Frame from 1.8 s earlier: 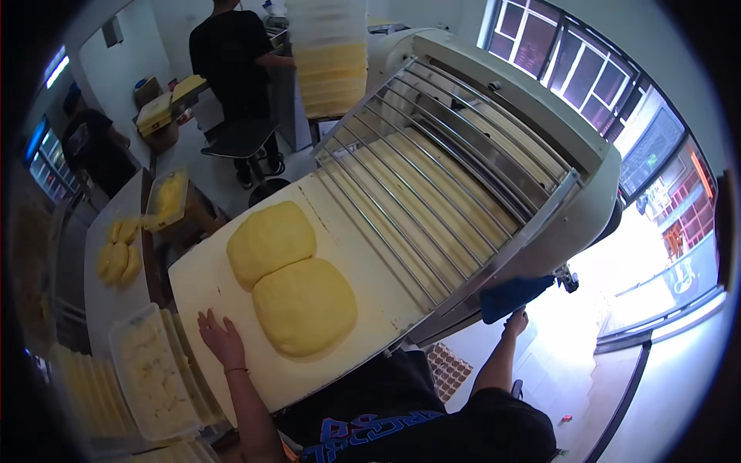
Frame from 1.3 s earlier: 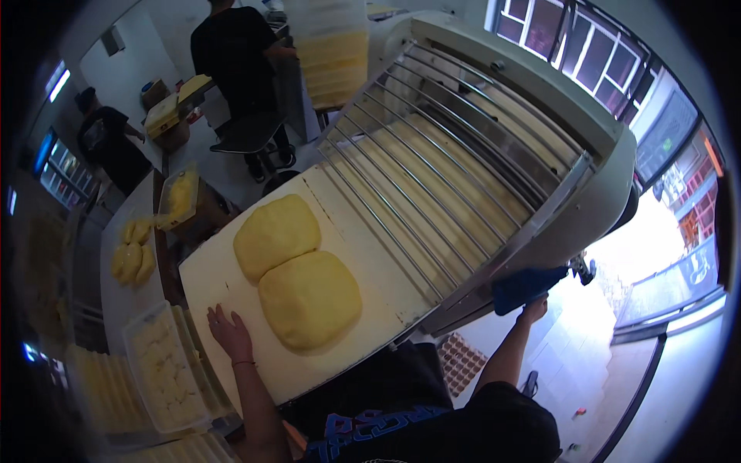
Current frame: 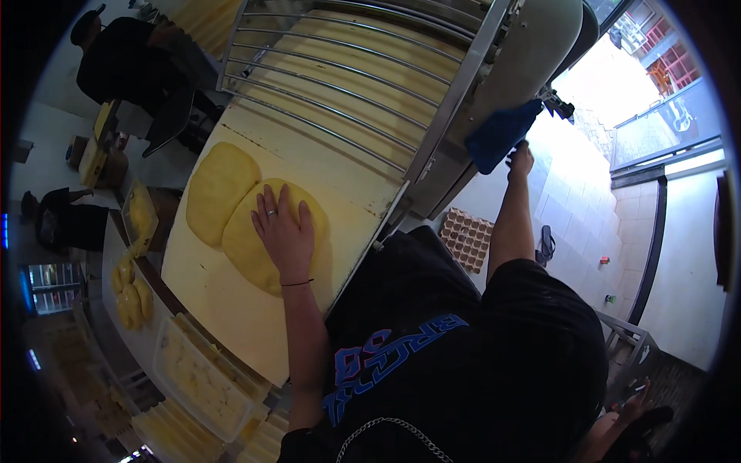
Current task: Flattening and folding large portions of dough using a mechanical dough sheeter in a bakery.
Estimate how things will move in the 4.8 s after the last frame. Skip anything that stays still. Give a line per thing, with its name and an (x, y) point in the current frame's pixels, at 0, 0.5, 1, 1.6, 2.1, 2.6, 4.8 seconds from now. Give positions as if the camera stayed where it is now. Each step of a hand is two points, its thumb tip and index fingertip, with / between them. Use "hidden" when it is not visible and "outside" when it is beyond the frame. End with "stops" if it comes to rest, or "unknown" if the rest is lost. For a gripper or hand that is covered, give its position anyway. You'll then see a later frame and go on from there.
black sheeter control lever: (518, 154) (514, 155) (505, 170) (522, 153) stops
right hand: (522, 141)/(511, 147) (518, 141)/(509, 145) (504, 151)/(502, 156) (531, 139)/(522, 137) (529, 142)/(520, 142) (526, 143)/(519, 147) (533, 133)/(520, 140)

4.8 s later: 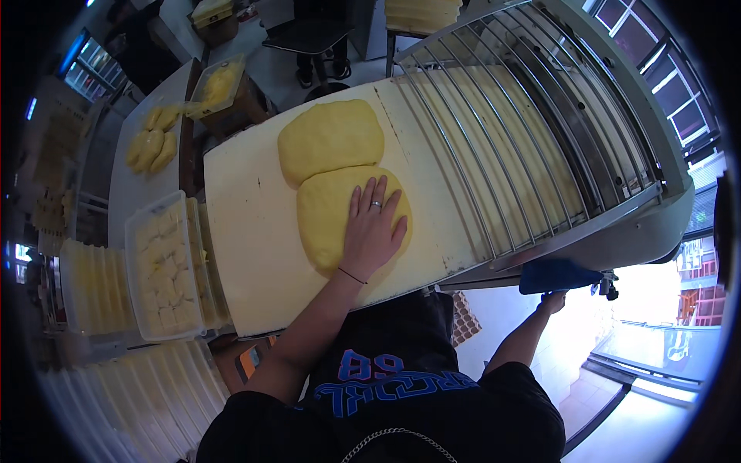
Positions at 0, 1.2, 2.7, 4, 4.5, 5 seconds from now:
larger yellow dough portion: hidden (355, 223) (355, 224) (355, 225) (337, 229) (264, 256)
black sheeter control lever: (551, 299) (537, 302) (534, 300) (544, 295) (528, 297) (552, 297)
right hand: (572, 288)/(558, 285) (548, 288)/(540, 290) (548, 285)/(540, 287) (558, 287)/(549, 283) (546, 286)/(535, 284) (570, 272)/(561, 269)

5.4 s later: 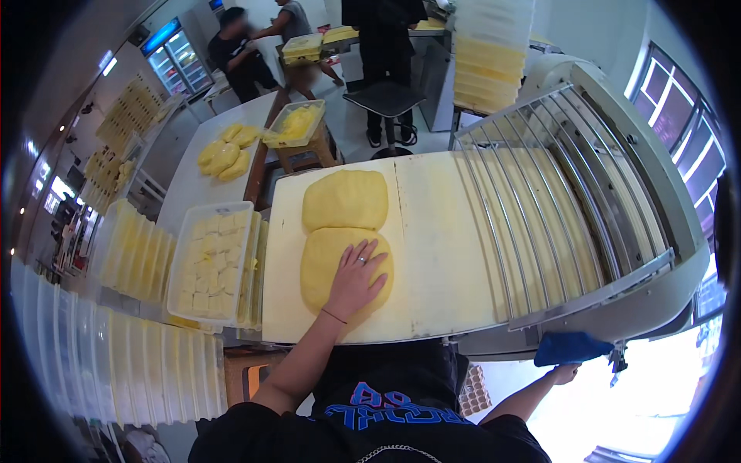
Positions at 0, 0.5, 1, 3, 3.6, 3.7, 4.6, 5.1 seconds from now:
larger yellow dough portion: (345, 273) (393, 264) (467, 256) hidden (655, 236) stops
left hand: (385, 277)/(385, 256) (424, 244)/(419, 220) (485, 256)/(484, 230) unknown
right hand: (582, 364)/(574, 361) (583, 363)/(573, 364) (581, 364)/(572, 365) (577, 366)/(567, 365) (572, 370)/(567, 369) (569, 362)/(563, 362) (612, 360)/(620, 357) (597, 370)/(600, 369)

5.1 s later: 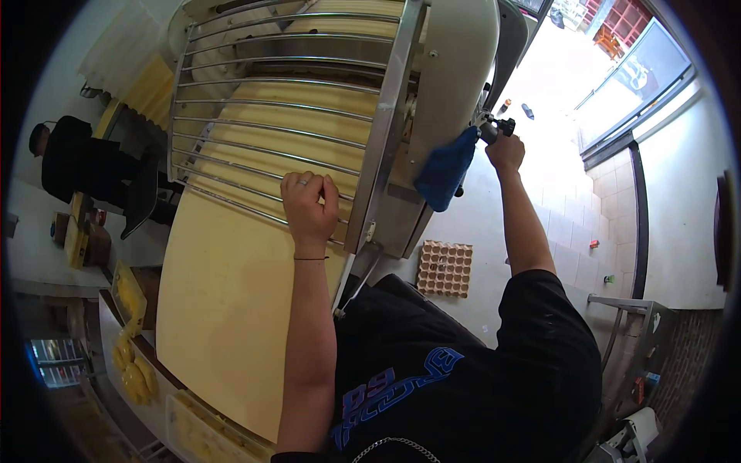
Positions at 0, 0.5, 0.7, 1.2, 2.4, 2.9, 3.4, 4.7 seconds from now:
larger yellow dough portion: (237, 45) (237, 45) (237, 45) (237, 45) (237, 45) (237, 45) (237, 45) (206, 329)
right hand: (498, 146)/(500, 142) (490, 155)/(504, 140) (471, 187)/(495, 183) (457, 188)/(460, 185) (456, 187)/(457, 185) unknown

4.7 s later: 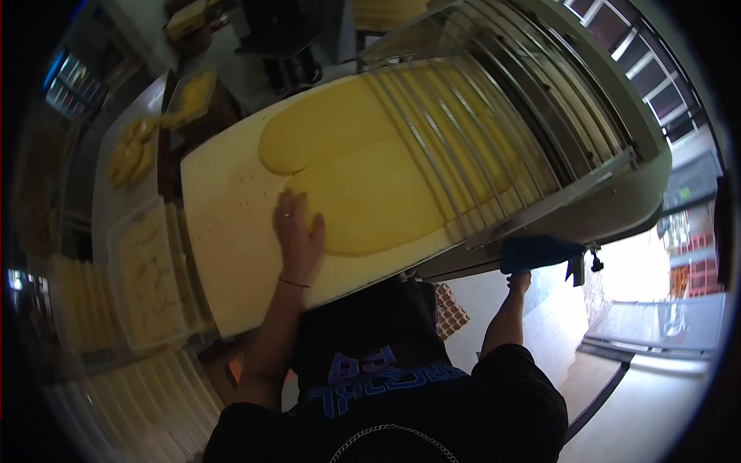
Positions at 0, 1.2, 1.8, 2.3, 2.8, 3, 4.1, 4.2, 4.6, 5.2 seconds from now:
larger yellow dough portion: (388, 192) (325, 224) (323, 222) (305, 224) (333, 206) (344, 207) (339, 205) stops
metal barred safety guard: hidden (510, 21) (565, 29) stops
black sheeter control lever: (518, 278) (533, 272) (533, 272) (533, 272) (533, 272) (533, 272) (533, 272) (533, 272) hidden hidden
left hand: (320, 220)/(307, 198) (264, 234)/(241, 223) (243, 234)/(232, 237) (247, 205)/(242, 212) (364, 178)/(354, 167) (298, 180)/(276, 179) (295, 236)/(268, 224) (290, 215)/(270, 216) (312, 191)/(287, 190) (332, 194)/(316, 168)
right hand: (518, 267)/(517, 269) (654, 253)/(655, 228) (446, 150)/(468, 141) (350, 172)/(350, 153) (432, 170)/(429, 162) (405, 181)/(408, 184) (372, 150)/(389, 138) (369, 164)/(398, 160) (359, 154)/(385, 128) (346, 192)/(345, 166)

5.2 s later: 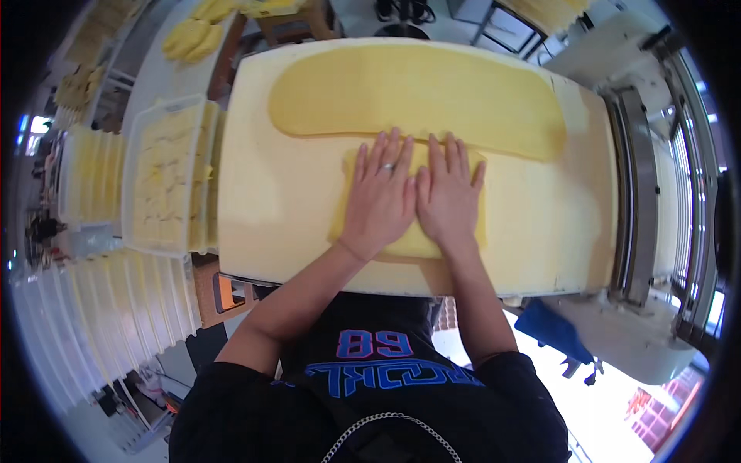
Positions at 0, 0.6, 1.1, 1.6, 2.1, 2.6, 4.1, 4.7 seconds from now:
smaller yellow dough portion: (417, 95) (417, 95) (422, 97) (399, 86) (429, 96) (447, 67) (415, 111) (424, 101)
left hand: (413, 184)/(409, 145) (412, 195)/(409, 157) (304, 82)/(277, 81) (338, 21)/(326, 27) (410, 49)/(388, 60) (396, 55)/(372, 59) (415, 81)/(406, 58) (421, 76)/(408, 50)
right hand: (428, 187)/(441, 156) (424, 189)/(439, 157) (537, 105)/(559, 111) (441, 43)/(435, 36) (479, 94)/(488, 113) (499, 46)/(522, 38) (423, 82)/(438, 64) (430, 81)/(444, 59)

